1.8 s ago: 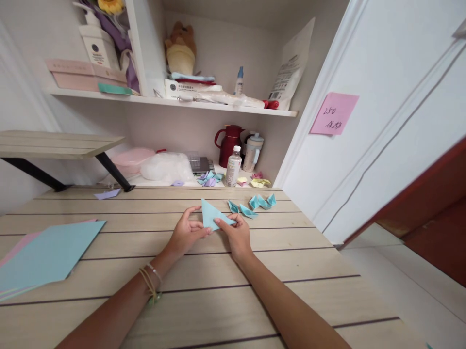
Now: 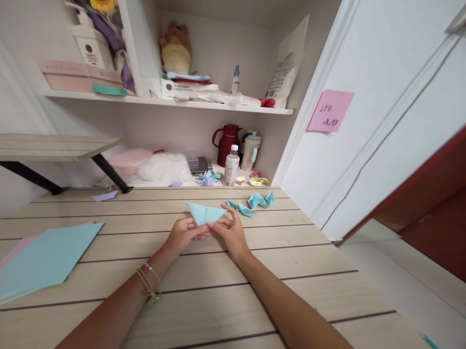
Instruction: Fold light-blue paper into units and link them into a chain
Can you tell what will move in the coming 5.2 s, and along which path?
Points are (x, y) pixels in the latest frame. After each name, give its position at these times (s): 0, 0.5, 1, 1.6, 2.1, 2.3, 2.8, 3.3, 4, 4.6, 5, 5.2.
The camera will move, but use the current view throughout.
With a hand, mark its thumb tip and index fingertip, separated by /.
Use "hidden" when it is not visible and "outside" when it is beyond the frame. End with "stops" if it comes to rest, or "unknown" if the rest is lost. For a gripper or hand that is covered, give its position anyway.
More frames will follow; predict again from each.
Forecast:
light-blue folded paper: (204, 213) (203, 214) (205, 214) (204, 224) (205, 219) (207, 219) (208, 221) (211, 230) (212, 239) (204, 237) (207, 235) (209, 232)
left hand: (209, 228)/(209, 225) (209, 227)/(208, 224) (210, 229)/(208, 227) (200, 222)/(200, 226) (200, 218)/(200, 217) (201, 218)/(201, 217) (200, 217)/(201, 217) (203, 218)/(208, 215) (207, 224)/(209, 217) (201, 219)/(199, 210) (203, 221)/(202, 212) (204, 223)/(204, 218)
right hand: (213, 224)/(223, 208) (213, 225)/(220, 209) (228, 215)/(237, 204) (226, 213)/(217, 213) (214, 222)/(215, 213) (214, 222)/(213, 215) (211, 227)/(213, 221) (213, 229)/(207, 225) (215, 233)/(209, 228) (213, 231)/(206, 226) (215, 229)/(210, 221) (220, 221)/(215, 212)

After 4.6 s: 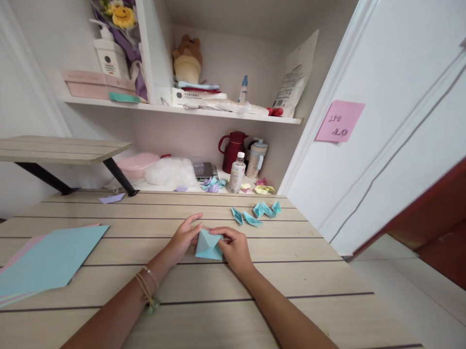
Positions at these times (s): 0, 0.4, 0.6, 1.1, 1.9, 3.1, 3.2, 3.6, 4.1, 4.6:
light-blue folded paper: (208, 245) (211, 244) (213, 240) (208, 227) (217, 235) (210, 219) (211, 220) (211, 223) (218, 226) (234, 221)
left hand: (206, 226)/(204, 217) (208, 228)/(207, 219) (209, 231)/(209, 225) (204, 225)/(198, 221) (214, 240)/(214, 233) (209, 228)/(208, 223) (211, 232)/(211, 226) (206, 225)/(208, 232) (207, 228)/(208, 229) (181, 212)/(204, 205)
right hand: (218, 240)/(211, 234) (220, 238)/(215, 229) (225, 230)/(221, 219) (214, 236)/(223, 214) (224, 227)/(223, 228) (213, 238)/(215, 231) (216, 234)/(218, 236) (226, 225)/(223, 228) (218, 234)/(222, 225) (239, 221)/(240, 221)

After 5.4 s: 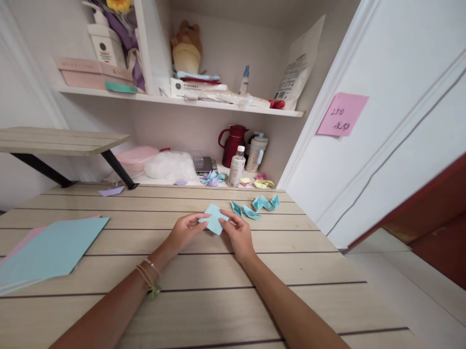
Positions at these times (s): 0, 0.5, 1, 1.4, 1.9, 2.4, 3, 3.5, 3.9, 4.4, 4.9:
light-blue folded paper: (213, 219) (209, 220) (210, 220) (211, 220) (211, 223) (214, 225) (212, 228) (212, 228) (213, 225) (207, 213) (205, 214)
left hand: (208, 224)/(210, 215) (200, 216)/(203, 216) (201, 216)/(204, 217) (210, 230)/(212, 220) (204, 219)/(204, 221) (208, 224)/(209, 215) (210, 226)/(212, 222) (210, 228)/(210, 223) (207, 224)/(208, 219) (203, 216)/(203, 214) (201, 213)/(202, 209)
right hand: (222, 221)/(221, 213) (216, 225)/(215, 219) (211, 232)/(213, 219) (214, 225)/(214, 224) (216, 226)/(216, 222) (222, 219)/(222, 216) (216, 225)/(217, 216) (217, 224)/(217, 217) (227, 215)/(217, 213) (212, 228)/(212, 218) (218, 227)/(212, 222)

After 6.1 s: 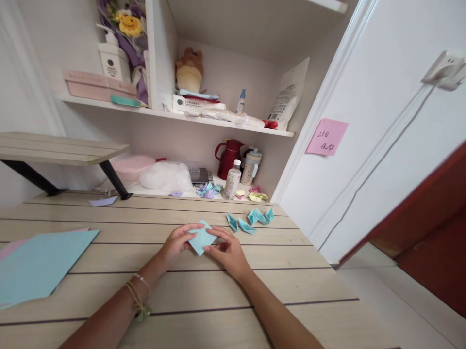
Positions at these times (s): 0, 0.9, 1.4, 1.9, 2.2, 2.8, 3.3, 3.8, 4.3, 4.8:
light-blue folded paper: (202, 238) (202, 240) (202, 243) (207, 234) (210, 239) (210, 241) (208, 248) (207, 249) (209, 238) (207, 236)
left hand: (199, 235)/(203, 228) (199, 237)/(205, 228) (201, 235)/(207, 235) (204, 239)/(204, 233) (205, 242)/(205, 235) (202, 236)/(201, 232) (208, 247)/(206, 239) (209, 248)/(207, 239) (205, 239)/(201, 230) (199, 232)/(197, 230)
right hand: (206, 251)/(207, 231) (204, 262)/(205, 235) (210, 243)/(208, 240) (210, 247)/(211, 235) (212, 244)/(211, 236) (219, 234)/(219, 232) (214, 239)/(214, 236) (210, 246)/(211, 235) (222, 231)/(215, 231) (222, 233)/(216, 230)

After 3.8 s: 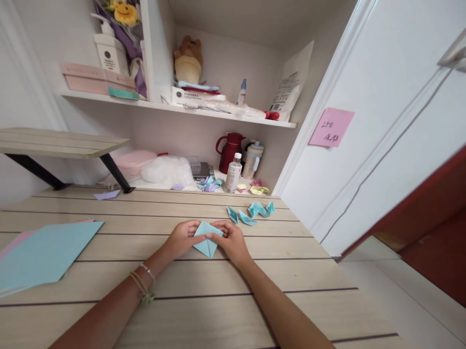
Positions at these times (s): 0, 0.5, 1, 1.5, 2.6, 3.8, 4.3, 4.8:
light-blue folded paper: (207, 239) (209, 230) (207, 227) (214, 229) (214, 240) (206, 228) (203, 233) (204, 232)
left hand: (208, 238)/(207, 230) (205, 230)/(201, 222) (198, 224)/(197, 221) (202, 229)/(206, 227) (212, 244)/(210, 245) (207, 234)/(206, 230) (209, 238)/(210, 235) (208, 243)/(209, 234)
right hand: (209, 237)/(211, 227) (221, 222)/(215, 223) (221, 224)/(215, 222) (216, 229)/(214, 230) (210, 234)/(210, 237) (213, 231)/(212, 230) (210, 235)/(210, 232) (214, 229)/(210, 234)

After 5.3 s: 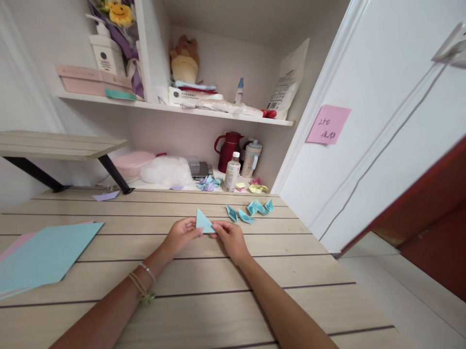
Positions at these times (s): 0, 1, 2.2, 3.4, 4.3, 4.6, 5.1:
light-blue folded paper: (203, 223) (204, 223) (206, 227) (217, 233) (208, 230) stops
left hand: (205, 231)/(205, 225) (204, 228)/(207, 220) (205, 229)/(206, 223) (213, 243)/(213, 225) (205, 229)/(204, 223) (198, 223)/(201, 224) (207, 236)/(201, 224)

